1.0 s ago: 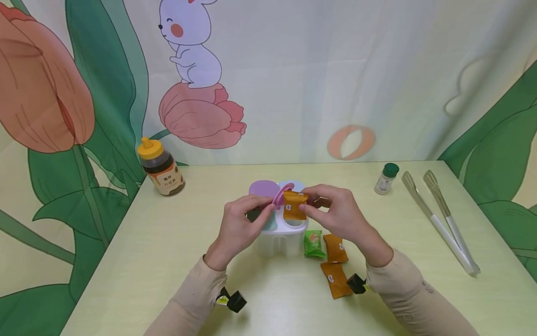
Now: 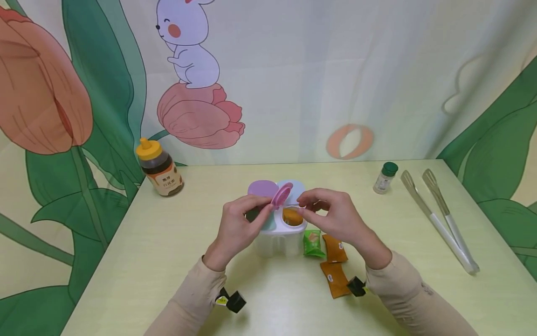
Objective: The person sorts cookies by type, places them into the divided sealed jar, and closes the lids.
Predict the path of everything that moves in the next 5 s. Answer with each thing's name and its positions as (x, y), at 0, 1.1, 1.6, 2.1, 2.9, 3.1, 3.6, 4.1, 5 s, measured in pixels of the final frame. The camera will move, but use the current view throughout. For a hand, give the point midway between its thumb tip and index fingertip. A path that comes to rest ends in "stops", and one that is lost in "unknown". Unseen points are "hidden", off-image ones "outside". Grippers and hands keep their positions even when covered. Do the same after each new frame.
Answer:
right hand: (296, 205) (295, 217) (303, 210) (312, 212) (324, 220) (326, 223) (328, 228) (328, 230) (328, 235)

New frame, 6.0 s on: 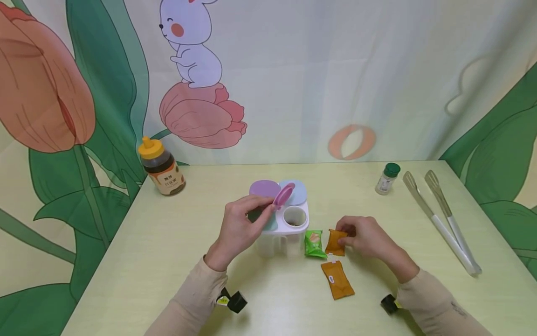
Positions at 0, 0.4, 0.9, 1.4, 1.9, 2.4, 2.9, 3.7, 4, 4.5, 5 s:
orange cookie packet: (337, 243) (338, 239) (338, 230) (337, 223) (335, 218) (331, 212) (326, 207) (317, 203) (312, 203) (305, 204) (300, 203)
right hand: (332, 232) (334, 228) (334, 220) (333, 213) (332, 207) (328, 202) (324, 197) (318, 195) (314, 195) (307, 196) (302, 197)

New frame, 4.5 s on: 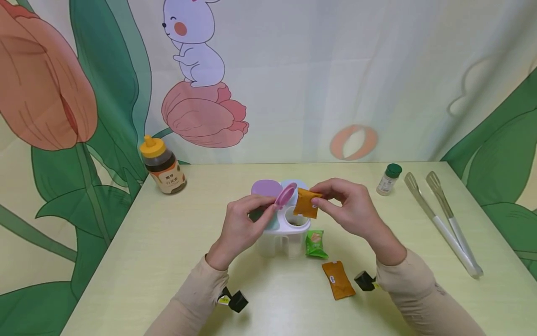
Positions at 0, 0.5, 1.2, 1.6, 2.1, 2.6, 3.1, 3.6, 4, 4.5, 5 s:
orange cookie packet: (307, 203) (303, 203) (300, 205) (299, 208) (297, 211) (295, 217) (294, 218) hidden hidden hidden hidden
right hand: (309, 196) (304, 197) (302, 199) (300, 200) (299, 202) (299, 207) (296, 217) (297, 220) (304, 215) (312, 216) (318, 222)

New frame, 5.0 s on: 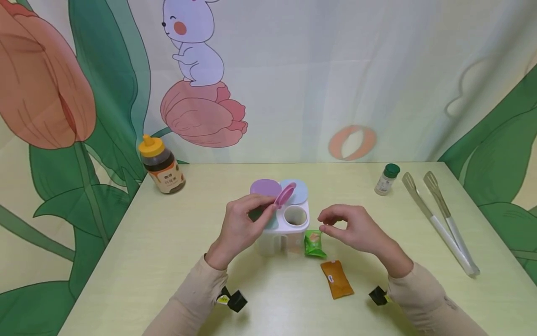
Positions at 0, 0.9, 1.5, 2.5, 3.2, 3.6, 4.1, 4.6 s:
orange cookie packet: (336, 279) (336, 279) (336, 279) (338, 282) (338, 279) (337, 274) (337, 270) (337, 264)
right hand: (316, 222) (321, 242) (326, 252) (327, 263) (329, 264) (329, 260) (329, 256) (329, 249)

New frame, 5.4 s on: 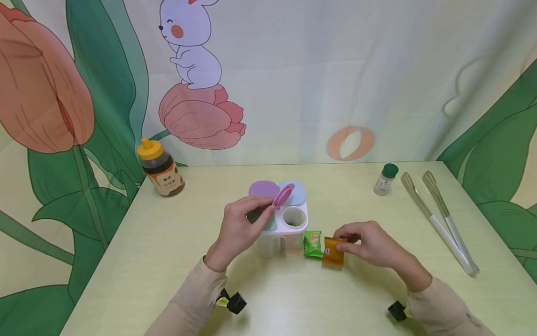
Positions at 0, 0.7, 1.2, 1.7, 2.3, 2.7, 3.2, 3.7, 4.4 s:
orange cookie packet: (334, 252) (333, 238) (331, 229) (328, 223) (323, 214) (319, 210) (314, 207) (308, 206) (300, 206)
right hand: (330, 240) (329, 226) (329, 220) (326, 213) (322, 205) (319, 202) (315, 199) (309, 198) (302, 199)

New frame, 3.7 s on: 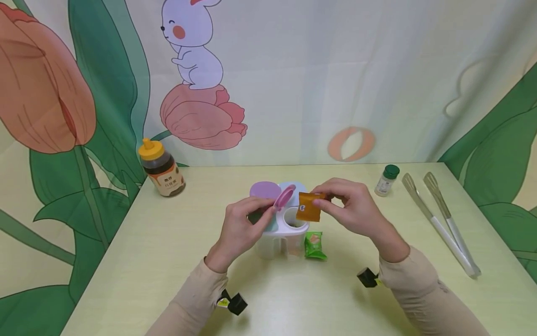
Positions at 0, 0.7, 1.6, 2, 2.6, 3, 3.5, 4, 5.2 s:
orange cookie packet: (310, 207) (302, 207) (296, 209) (295, 213) (294, 219) (293, 222) hidden hidden hidden
pink hinged jar lid: (285, 196) (285, 196) (285, 196) (285, 196) (285, 196) (286, 196) (288, 199) (290, 202) (297, 217)
left hand: (276, 204) (276, 204) (276, 204) (277, 204) (276, 204) (276, 204) (278, 207) (280, 209) (287, 222)
right hand: (310, 199) (303, 200) (296, 202) (294, 207) (296, 210) (296, 222) (297, 224) (299, 218) (295, 221)

